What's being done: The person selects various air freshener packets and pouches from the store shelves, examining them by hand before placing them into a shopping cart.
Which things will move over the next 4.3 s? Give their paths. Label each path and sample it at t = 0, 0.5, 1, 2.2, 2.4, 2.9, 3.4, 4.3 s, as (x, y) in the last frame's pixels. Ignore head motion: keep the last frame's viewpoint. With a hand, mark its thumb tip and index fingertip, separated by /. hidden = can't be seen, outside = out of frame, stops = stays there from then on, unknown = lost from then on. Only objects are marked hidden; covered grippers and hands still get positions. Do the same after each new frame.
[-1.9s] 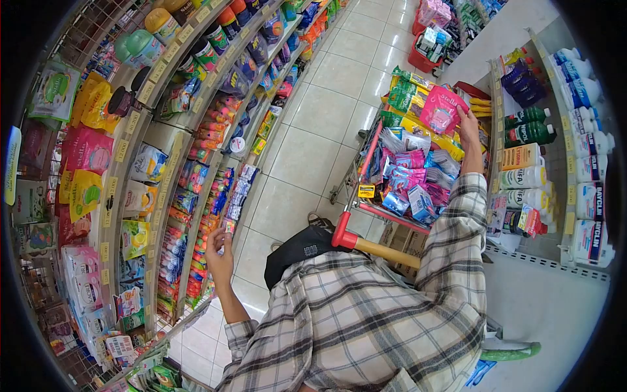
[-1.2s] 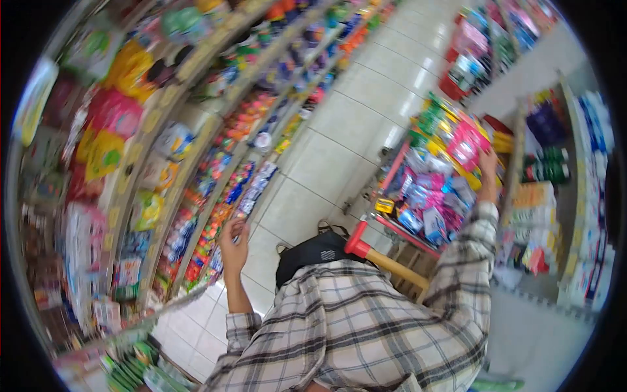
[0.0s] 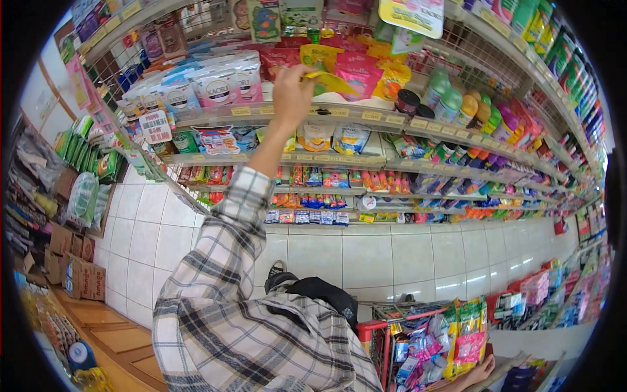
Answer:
yellow Stella lemon air freshener pouch: (331, 83) (381, 254) (377, 280) (369, 285) (373, 283) (367, 179) (342, 134) (391, 292)
left hand: (317, 74)/(312, 69) (375, 234)/(376, 229) (373, 257)/(370, 257) (359, 259)/(357, 260) (364, 265)/(365, 264) (348, 168)/(348, 161) (321, 115)/(321, 111) (396, 274)/(393, 273)
right hand: (491, 357)/(490, 356) (400, 292)/(413, 267) (368, 297)/(377, 281) (366, 302)/(374, 287) (367, 301)/(377, 286) (469, 321)/(480, 318) (462, 338)/(470, 340) (411, 296)/(411, 288)

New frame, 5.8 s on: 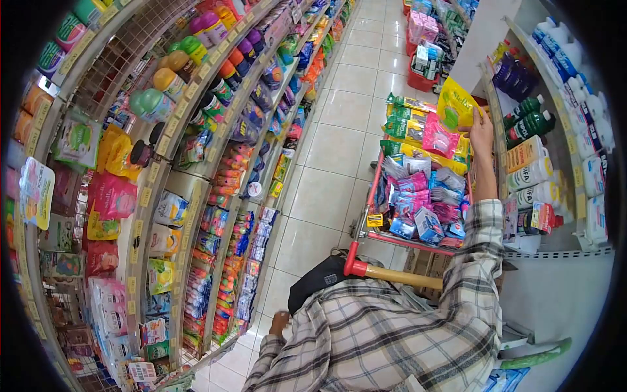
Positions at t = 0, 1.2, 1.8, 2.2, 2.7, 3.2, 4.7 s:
yellow Stella lemon air freshener pouch: (457, 107) (447, 145) stops
pink Stella air freshener pouch: (119, 197) (119, 197) (119, 197) (106, 214) (314, 226) (446, 170) (447, 173)
left hand: (289, 311)/(288, 312) (272, 299)/(272, 298) (103, 213)/(89, 218) (90, 222)/(88, 225) (287, 223)/(286, 221) (294, 233)/(299, 231) (264, 251)/(269, 249)
right hand: (474, 108)/(471, 106) (460, 144)/(472, 139) (450, 139)/(458, 132) (458, 144)/(458, 140) (337, 235)/(330, 214) (459, 169)/(457, 165) (462, 165)/(465, 163)

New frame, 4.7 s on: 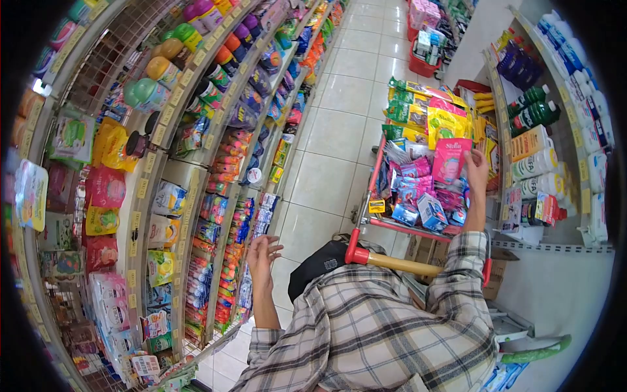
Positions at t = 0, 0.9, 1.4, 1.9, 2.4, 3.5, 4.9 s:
pink Stella air freshener pouch: (106, 187) (108, 191) (141, 193) (362, 220) (454, 178) (446, 165) (446, 165)
yellow-orange Stella air freshener pouch: (119, 149) (119, 149) (119, 149) (119, 149) (119, 149) (119, 149) (313, 148)
left hand: (264, 239)/(268, 237) (102, 198)/(94, 201) (128, 206)/(124, 205) (330, 226)/(328, 217) (304, 230)/(303, 227) (116, 184)/(108, 183) (290, 158)/(296, 158)
right hand: (466, 152)/(470, 150) (487, 156)/(488, 157) (454, 145)/(455, 138) (378, 211)/(374, 207) (467, 165)/(465, 163) (473, 159)/(474, 156) (481, 160)/(479, 157)

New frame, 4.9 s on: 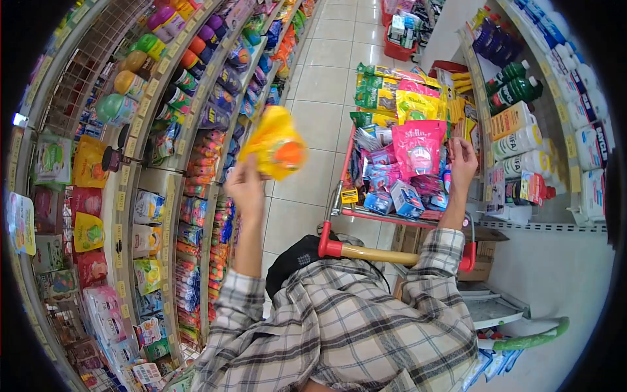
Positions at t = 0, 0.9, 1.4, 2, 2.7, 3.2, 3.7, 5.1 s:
yellow-orange Stella air freshener pouch: (273, 145) (447, 203) (439, 219) stops
yellow-orange Stella air freshener pouch: (91, 163) (91, 163) (91, 163) (91, 163) (92, 169) (81, 226) (289, 222) (432, 187)
left hand: (251, 158)/(258, 156) (425, 207)/(428, 201) (286, 190)/(279, 176) (91, 199)/(85, 199) (83, 181)/(79, 184) (73, 237)/(77, 236) (281, 220)/(280, 208) (240, 221)/(231, 214)
right hand: (457, 141)/(455, 138) (482, 154)/(472, 155) (462, 178)/(457, 186) (463, 169)/(464, 170) unknown

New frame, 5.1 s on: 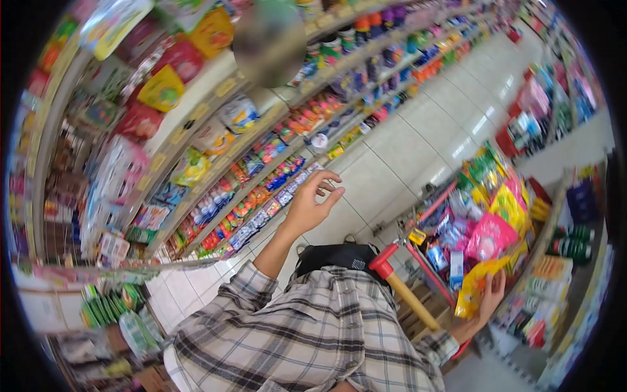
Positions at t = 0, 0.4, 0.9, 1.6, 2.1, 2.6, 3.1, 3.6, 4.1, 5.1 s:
yellow-orange Stella air freshener pouch: (213, 32) (213, 32) (213, 32) (213, 35) (186, 75) (434, 231) (506, 289) (480, 284) stops
yellow-orange Stella air freshener pouch: hidden hidden hidden hidden hidden (201, 42) (201, 42) (201, 42) (201, 42) (217, 36)
left hand: (342, 193)/(337, 180) (282, 133)/(277, 126) (203, 48)/(199, 47) (211, 41)/(207, 38) (177, 94)/(172, 82) (402, 249)/(415, 212) (382, 218)/(389, 201) (373, 208)/(379, 191) (249, 84)/(245, 74) (200, 21)/(195, 16)
right hand: (490, 276)/(499, 267) (505, 277)/(509, 271) (511, 282)/(513, 280) (514, 295)/(515, 294) (524, 270)/(526, 262) (424, 259)/(439, 229) (506, 303)/(512, 295) (490, 294)/(498, 291) (504, 290)/(508, 290) (492, 302)/(496, 307)

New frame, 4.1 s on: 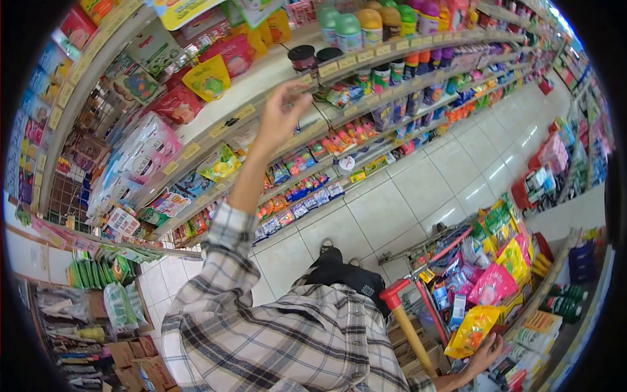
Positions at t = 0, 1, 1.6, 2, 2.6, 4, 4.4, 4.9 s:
yellow-orange Stella air freshener pouch: (254, 38) (273, 38) (265, 50) (236, 59) (449, 283) (448, 261) stops
pink Stella air freshener pouch: (233, 54) (233, 54) (233, 54) (233, 54) (233, 54) (233, 54) (233, 54) (246, 62)
left hand: (309, 100)/(306, 89) (260, 20)/(256, 12) (252, 32)/(246, 31) (218, 44)/(217, 42) (462, 272)/(471, 270) (432, 225)/(434, 217) (269, 69)/(268, 58) (227, 43)/(226, 37)
right hand: (496, 335)/(499, 336) (485, 344)/(487, 350) (500, 330)/(501, 332) (501, 332)/(506, 326) (468, 318)/(486, 304) (464, 268)/(465, 272) (460, 266)/(459, 264) (457, 253)/(454, 251)

